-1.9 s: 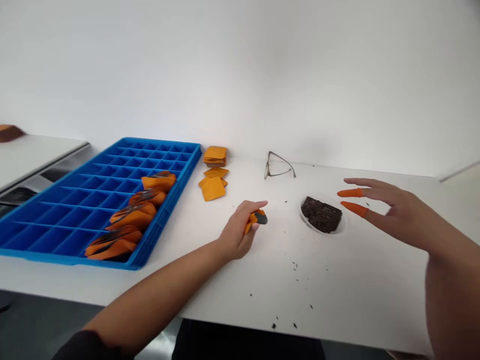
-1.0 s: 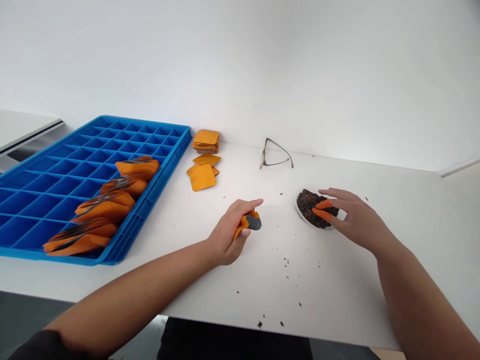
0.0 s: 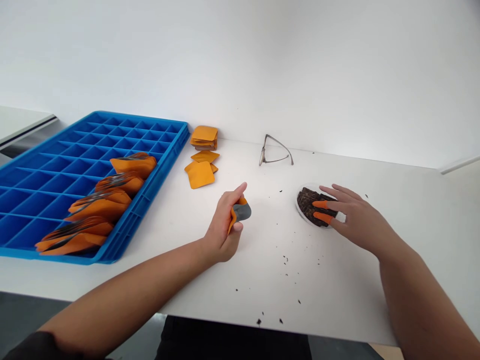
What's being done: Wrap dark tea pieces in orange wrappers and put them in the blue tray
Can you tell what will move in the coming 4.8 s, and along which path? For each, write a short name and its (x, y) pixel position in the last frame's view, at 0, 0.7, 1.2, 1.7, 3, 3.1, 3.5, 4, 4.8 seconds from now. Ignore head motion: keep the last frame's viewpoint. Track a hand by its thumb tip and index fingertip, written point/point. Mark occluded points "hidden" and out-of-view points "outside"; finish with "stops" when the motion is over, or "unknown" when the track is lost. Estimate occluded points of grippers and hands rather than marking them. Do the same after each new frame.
orange wrapper: (240, 212) (239, 211) (241, 215) (242, 216) (246, 217) (247, 218) (247, 221) (242, 223) (248, 232)
flat dark tea piece: (317, 204) (317, 204) (316, 205) (318, 206) (309, 224) (292, 225) (274, 229) (262, 221) (261, 233)
left hand: (237, 231)/(243, 186) (238, 232)/(243, 184) (240, 237)/(245, 187) (241, 238)/(247, 188) (248, 237)/(255, 188) (249, 237)/(256, 189) (253, 242)/(259, 190) (251, 247)/(259, 191) (256, 264)/(268, 198)
right hand: (323, 213)/(314, 208) (332, 215)/(319, 210) (330, 217)/(323, 212) (327, 215)/(325, 212) (323, 224)/(336, 237) (312, 228)/(327, 241) (288, 233)/(300, 238) (282, 218)/(287, 219) (276, 225)/(278, 229)

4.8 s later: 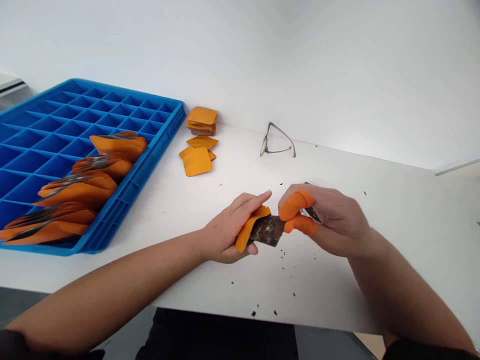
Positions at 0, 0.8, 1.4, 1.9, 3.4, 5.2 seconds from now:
orange wrapper: (251, 227) (253, 224) (254, 222) (254, 224) (276, 204) (115, 148)
flat dark tea piece: (266, 230) (260, 224) (260, 221) hidden hidden hidden
left hand: (258, 262)/(275, 191) (267, 247)/(278, 193) (268, 240)/(278, 196) (268, 241)/(277, 198) (260, 211)/(268, 203) unknown
right hand: (282, 221)/(284, 225) (281, 221)/(278, 224) (278, 235)/(280, 237) (272, 239)/(270, 239) (289, 200)/(285, 207) (127, 142)/(132, 151)

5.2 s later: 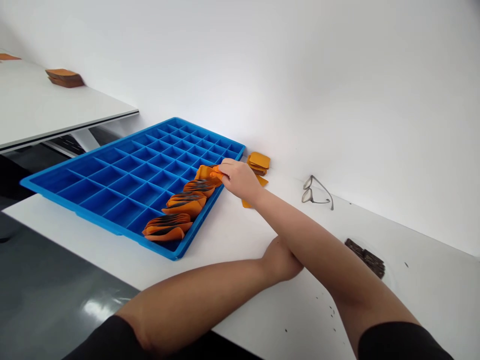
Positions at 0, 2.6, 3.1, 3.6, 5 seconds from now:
right hand: (221, 172)/(218, 178) (217, 176)/(216, 181) (227, 174)/(221, 175) (210, 173)/(212, 173) (215, 173)/(215, 175)

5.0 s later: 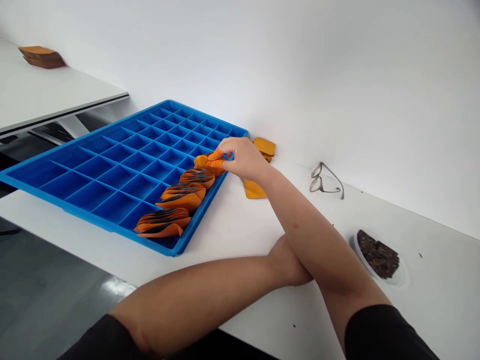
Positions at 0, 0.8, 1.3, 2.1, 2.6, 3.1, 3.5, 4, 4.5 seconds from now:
orange wrapper: (255, 190) (255, 190) (255, 190) (255, 190) (255, 190) (261, 181) (264, 180) (270, 178) (377, 192)
left hand: (338, 261)/(336, 243) (337, 260)/(334, 248) (340, 261)/(336, 246) (319, 269)/(320, 277) (314, 269)/(309, 276) (313, 266)/(310, 274) (314, 266)/(318, 279) (316, 264)/(323, 276) (329, 229)/(325, 208)
right hand: (213, 161)/(213, 163) (216, 160)/(215, 162) (215, 161)/(215, 163) (258, 191)/(260, 175) (255, 192)/(261, 181) (255, 193)/(263, 169) (260, 193)/(266, 169) (270, 184)/(270, 177) (382, 196)/(375, 203)

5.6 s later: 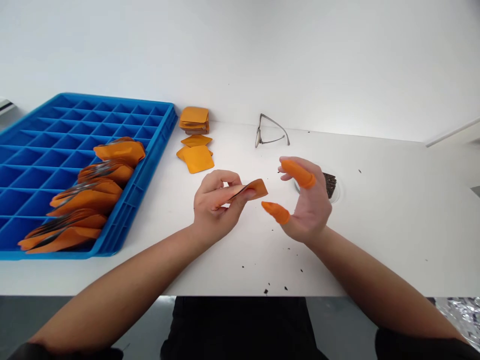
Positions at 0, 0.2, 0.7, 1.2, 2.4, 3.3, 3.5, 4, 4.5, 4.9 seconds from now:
orange wrapper: (245, 193) (247, 194) (249, 193) (243, 190) (248, 194) (242, 200) (241, 200) (244, 205) stops
left hand: (250, 188)/(248, 197) (251, 192)/(250, 199) (249, 189)/(247, 197) (253, 188)/(247, 197) (251, 189)/(247, 194) (259, 198)/(263, 196) (259, 198)/(262, 195) (251, 210)/(254, 207) (249, 208)/(260, 205) (252, 207)/(261, 204)
right hand: (265, 200)/(283, 166) (249, 212)/(248, 206) (253, 204)/(241, 207) (251, 203)/(242, 191) (266, 190)/(264, 194) (266, 195)/(256, 201) (266, 196)/(258, 202) (248, 219)/(250, 211) (245, 211)/(244, 211) (250, 209)/(242, 211)

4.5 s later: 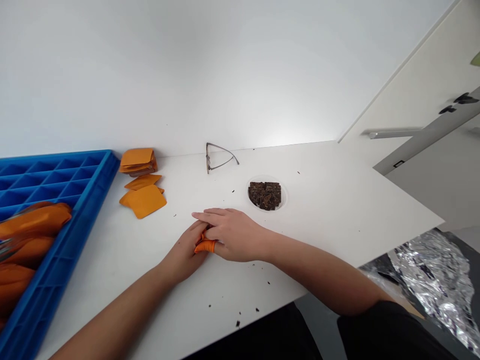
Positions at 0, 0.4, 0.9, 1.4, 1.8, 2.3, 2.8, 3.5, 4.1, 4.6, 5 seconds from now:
left hand: (208, 239)/(218, 233) (210, 237)/(216, 232) (213, 243)/(216, 240) (217, 239)/(217, 235) (214, 236)/(212, 231) (209, 240)/(210, 239) (207, 243)/(207, 241) (212, 236)/(199, 235) (207, 235)/(197, 230) (201, 239)/(198, 231) (195, 239)/(202, 222)
right hand: (200, 245)/(203, 245) (205, 241)/(201, 245) (194, 256)/(211, 257) (198, 243)/(205, 246) (204, 239)/(199, 239) (193, 253)/(205, 251) (194, 253)/(203, 249) (209, 246)/(206, 244) (198, 267)/(203, 250) (192, 259)/(201, 248) (191, 260)/(199, 241)

